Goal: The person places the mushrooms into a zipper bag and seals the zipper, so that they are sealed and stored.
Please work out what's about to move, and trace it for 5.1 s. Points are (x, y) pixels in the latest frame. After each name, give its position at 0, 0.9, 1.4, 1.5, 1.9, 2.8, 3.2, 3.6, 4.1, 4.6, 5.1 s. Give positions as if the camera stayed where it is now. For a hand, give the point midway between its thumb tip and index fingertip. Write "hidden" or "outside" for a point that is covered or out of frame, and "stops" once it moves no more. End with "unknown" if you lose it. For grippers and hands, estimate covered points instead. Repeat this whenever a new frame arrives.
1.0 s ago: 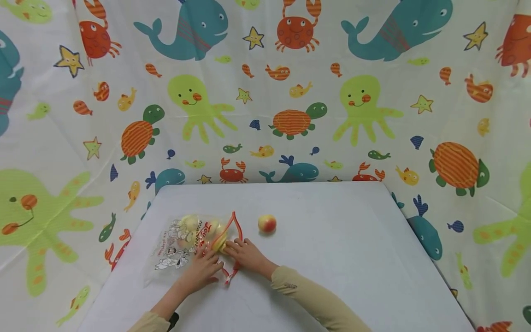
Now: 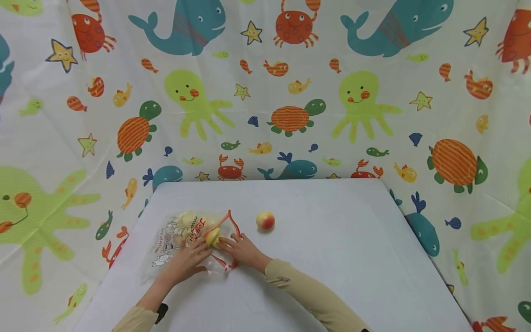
left hand: (204, 263) (205, 273) (209, 276) (209, 276) (210, 277) (210, 278) stops
right hand: (220, 250) (221, 251) (226, 254) (227, 253) (231, 250) (251, 223) (259, 216) (259, 218) (258, 222) stops

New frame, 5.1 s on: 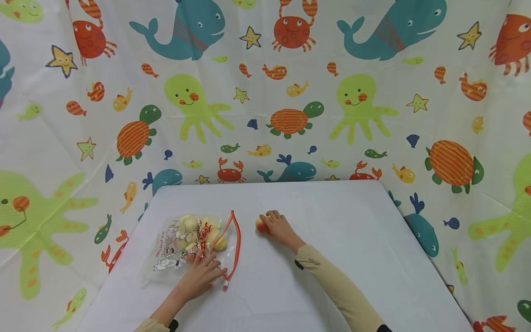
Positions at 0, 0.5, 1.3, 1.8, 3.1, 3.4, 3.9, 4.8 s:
yellow and red mushroom: (264, 225) (264, 228) (265, 228) (265, 230) (264, 234) (263, 235) (259, 239) (251, 245)
right hand: (257, 226) (257, 228) (258, 229) (262, 229) (262, 233) (261, 235) (257, 239) (249, 246)

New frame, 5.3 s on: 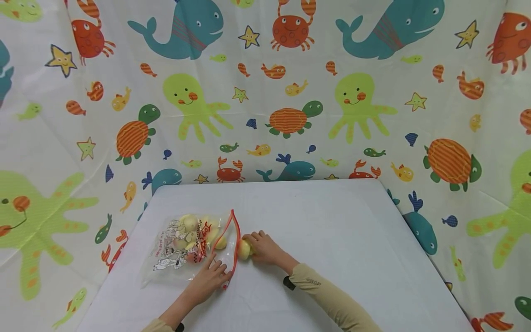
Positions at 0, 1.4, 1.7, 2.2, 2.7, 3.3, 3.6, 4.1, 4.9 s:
yellow and red mushroom: (243, 249) (232, 246) (231, 246) (231, 245) (232, 245) (231, 245) stops
right hand: (243, 249) (228, 248) (228, 247) (230, 245) (237, 254) (237, 256) (236, 257) (234, 256) (231, 255)

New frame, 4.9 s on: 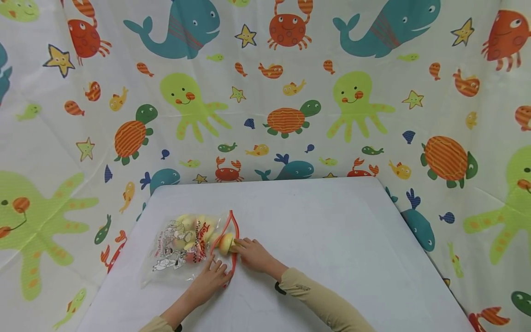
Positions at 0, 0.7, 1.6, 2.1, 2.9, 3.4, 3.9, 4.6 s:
yellow and red mushroom: (227, 243) (223, 243) (221, 242) stops

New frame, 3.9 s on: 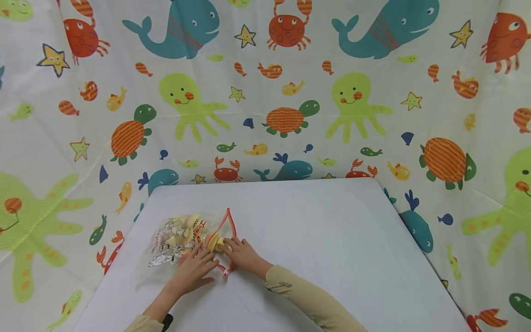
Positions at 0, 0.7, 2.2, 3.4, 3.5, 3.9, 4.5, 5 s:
right hand: (219, 253) (220, 255) (219, 255) (220, 273) (220, 274) (219, 278) stops

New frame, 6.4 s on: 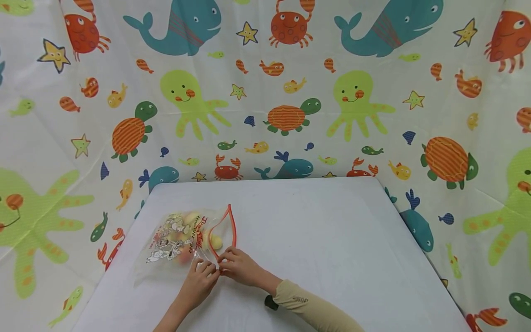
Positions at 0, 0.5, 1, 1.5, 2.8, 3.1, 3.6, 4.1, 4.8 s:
right hand: (214, 274) (213, 275) (215, 272) (220, 267) (219, 270) (219, 271) (220, 271) (220, 269) (221, 266)

